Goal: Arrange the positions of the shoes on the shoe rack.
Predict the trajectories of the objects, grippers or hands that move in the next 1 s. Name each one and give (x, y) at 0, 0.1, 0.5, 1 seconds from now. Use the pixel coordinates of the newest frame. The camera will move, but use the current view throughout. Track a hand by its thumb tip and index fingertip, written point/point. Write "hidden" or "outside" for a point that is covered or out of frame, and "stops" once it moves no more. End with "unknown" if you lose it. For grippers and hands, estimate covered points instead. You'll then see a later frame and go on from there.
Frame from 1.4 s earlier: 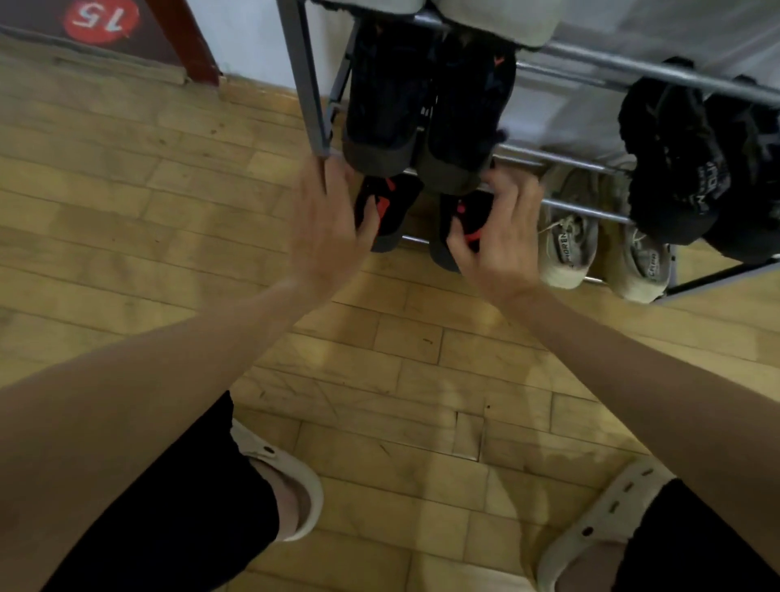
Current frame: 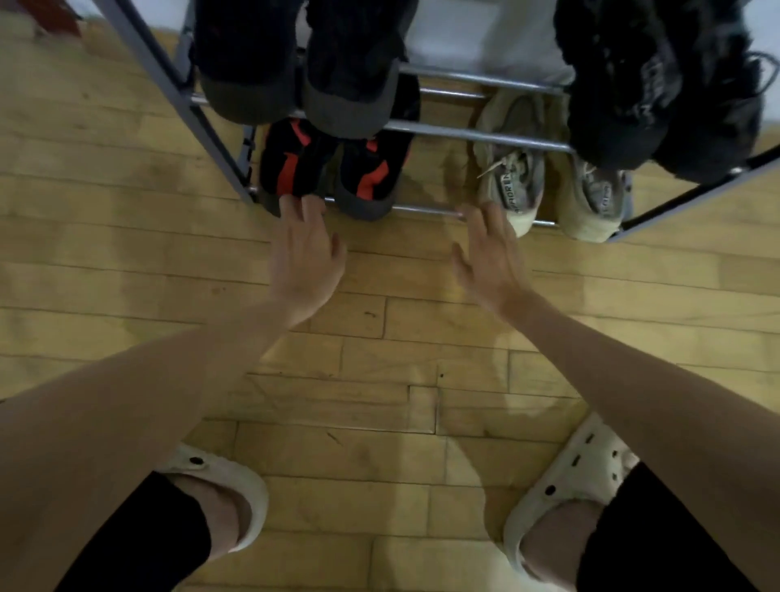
beige lace-up sneaker: (511, 162) (511, 162) (520, 167) (540, 173)
left hand: (336, 236)/(320, 207) (383, 239)/(370, 213) (516, 237)/(511, 176) (520, 239)/(532, 193)
right hand: (459, 247)/(466, 213) (513, 248)/(525, 222) (579, 237)/(617, 190) (592, 243)/(620, 199)

